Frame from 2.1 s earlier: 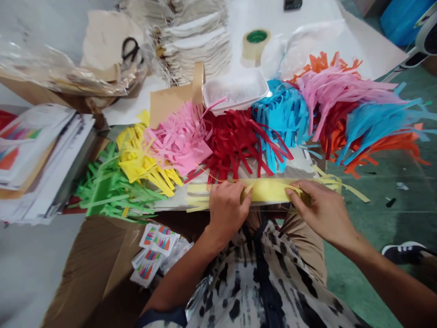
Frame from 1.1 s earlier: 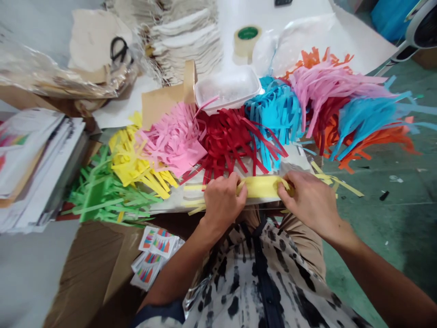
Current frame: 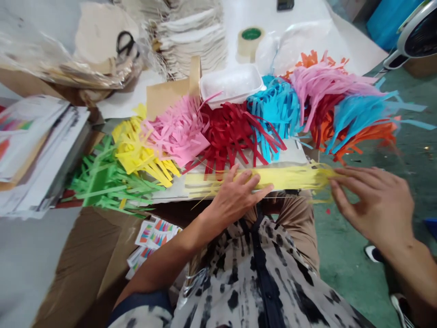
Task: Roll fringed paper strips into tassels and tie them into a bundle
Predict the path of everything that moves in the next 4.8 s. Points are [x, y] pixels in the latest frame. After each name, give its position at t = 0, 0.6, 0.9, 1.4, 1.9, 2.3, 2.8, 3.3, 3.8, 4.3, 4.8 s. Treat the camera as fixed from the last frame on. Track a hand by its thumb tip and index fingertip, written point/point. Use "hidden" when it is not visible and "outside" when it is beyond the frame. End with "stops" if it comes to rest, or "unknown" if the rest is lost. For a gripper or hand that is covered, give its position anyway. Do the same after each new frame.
left hand: [255, 192]/[272, 186] [212, 193]/[230, 190] [236, 189]/[248, 184] [269, 188]/[268, 179] [255, 182]/[257, 182] [244, 172]/[238, 179] [249, 172]/[252, 166] [254, 185]/[263, 180] [216, 175]/[226, 176] [262, 176]/[260, 177] [264, 174]/[263, 173]
right hand: [330, 185]/[330, 181] [283, 198]/[275, 189] [281, 192]/[274, 181] [283, 186]/[277, 179] [284, 181]/[282, 180] [282, 173]/[288, 176] [280, 173]/[279, 169] [309, 185]/[301, 178] [278, 180]/[273, 178] [277, 180]/[275, 176] [275, 176]/[276, 171]

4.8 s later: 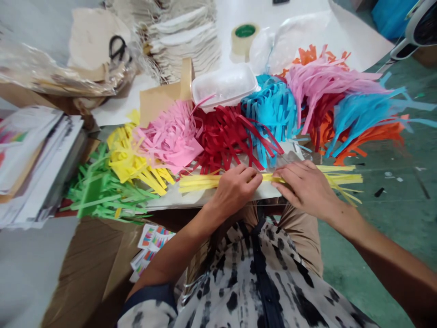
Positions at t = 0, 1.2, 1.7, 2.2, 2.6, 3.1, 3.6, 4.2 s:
yellow fringed paper tassel: [267, 179] [260, 181] [265, 179] [269, 180] [266, 179] [263, 178] [266, 178] [268, 192]
left hand: [260, 181]/[259, 179] [242, 178]/[237, 183] [253, 184]/[259, 178] [249, 184]/[253, 185] [259, 181]/[257, 182] [248, 177]/[243, 180] [246, 176]/[242, 176] [256, 204]/[263, 196]
right hand: [272, 183]/[273, 177] [279, 180]/[283, 182] [277, 182]/[270, 178] [291, 182]/[284, 182] [275, 181]/[273, 180] [279, 176]/[282, 177] [287, 177]/[292, 177] [280, 203]/[272, 192]

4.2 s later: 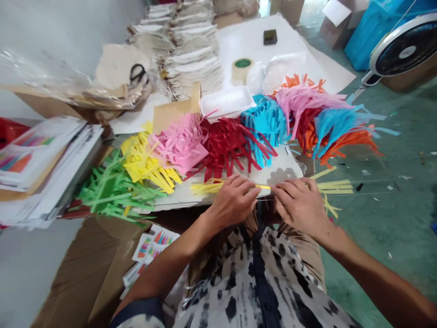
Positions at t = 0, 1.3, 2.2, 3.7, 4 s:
yellow fringed paper tassel: [265, 188] [250, 232] [216, 195] [208, 216] [214, 225]
left hand: [255, 198]/[261, 191] [258, 206]/[256, 205] [214, 167]/[216, 172] [225, 204]/[228, 204] [236, 211]/[239, 210]
right hand: [276, 197]/[269, 188] [261, 192]/[258, 193] [213, 141]/[217, 150] [229, 195]/[232, 197] [241, 208]/[239, 210]

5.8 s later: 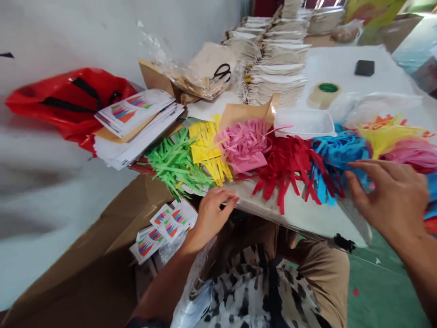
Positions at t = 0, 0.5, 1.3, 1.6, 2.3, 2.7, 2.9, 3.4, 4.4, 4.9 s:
yellow fringed paper tassel: hidden hidden [199, 152] [198, 151] [194, 142] [236, 179] [284, 213] [379, 297] [329, 228] [340, 225]
left hand: [238, 199]/[239, 202] [201, 173]/[203, 174] [188, 163]/[191, 161] [190, 157]/[193, 156] [168, 153]/[179, 151] [243, 182]/[238, 177] [282, 220]/[274, 220] [361, 264]/[331, 240] [302, 218]/[303, 187] [326, 235]/[337, 230]
right hand: [342, 176]/[344, 171] [201, 193]/[207, 196] [199, 158]/[199, 159] [199, 154]/[198, 156] [212, 127]/[210, 123] [255, 170]/[251, 172] [313, 226]/[321, 183] [421, 316]/[363, 255] [348, 217]/[351, 208] [346, 246]/[359, 218]

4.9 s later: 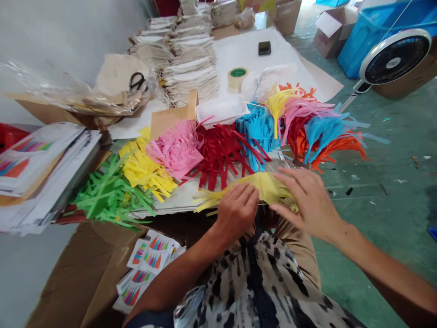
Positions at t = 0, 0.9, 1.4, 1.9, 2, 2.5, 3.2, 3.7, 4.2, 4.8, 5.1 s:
yellow fringed paper tassel: [264, 188] [264, 193] [261, 190] [259, 189] [258, 189] [264, 187] [268, 186] [265, 187] [252, 189] [260, 188] [258, 193]
left hand: [257, 201]/[264, 192] [249, 208]/[257, 206] [244, 199]/[247, 197] [240, 187]/[237, 190] [240, 187]/[237, 190] [251, 193]/[257, 186] [261, 206]/[271, 197] [251, 206]/[261, 198] [215, 195]/[224, 198] [256, 209]/[259, 195] [249, 208]/[256, 200]
right hand: [271, 202]/[272, 176] [279, 208]/[265, 194] [276, 193]/[276, 196] [272, 183]/[281, 190] [271, 183]/[281, 189] [271, 183]/[280, 188] [292, 203]/[282, 198] [280, 205]/[269, 197] [279, 200]/[266, 192] [273, 199]/[267, 184] [272, 204]/[264, 196]

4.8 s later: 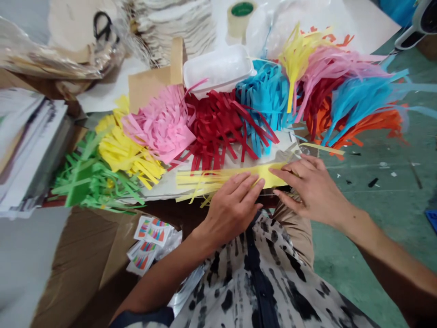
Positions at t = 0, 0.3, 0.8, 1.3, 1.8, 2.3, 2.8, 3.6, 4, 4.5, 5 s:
yellow fringed paper tassel: [264, 177] [260, 181] [256, 180] [255, 179] [262, 178] [256, 179] [263, 179] [254, 178] stops
left hand: [257, 202]/[262, 186] [248, 199]/[258, 190] [239, 181]/[234, 186] [238, 175]/[231, 182] [235, 189]/[247, 187] [221, 189]/[240, 187] [256, 185]/[257, 181] [235, 177]/[228, 181] [235, 177]/[228, 180] [228, 176]/[232, 169] [239, 190]/[240, 179]
right hand: [278, 190]/[271, 172] [277, 195]/[267, 186] [276, 178]/[279, 180] [274, 175]/[280, 176] [296, 187]/[284, 182] [275, 194]/[267, 188] [277, 178]/[272, 182] [275, 174]/[277, 176] [271, 175]/[268, 173] [281, 184]/[268, 179] [278, 184]/[268, 180]

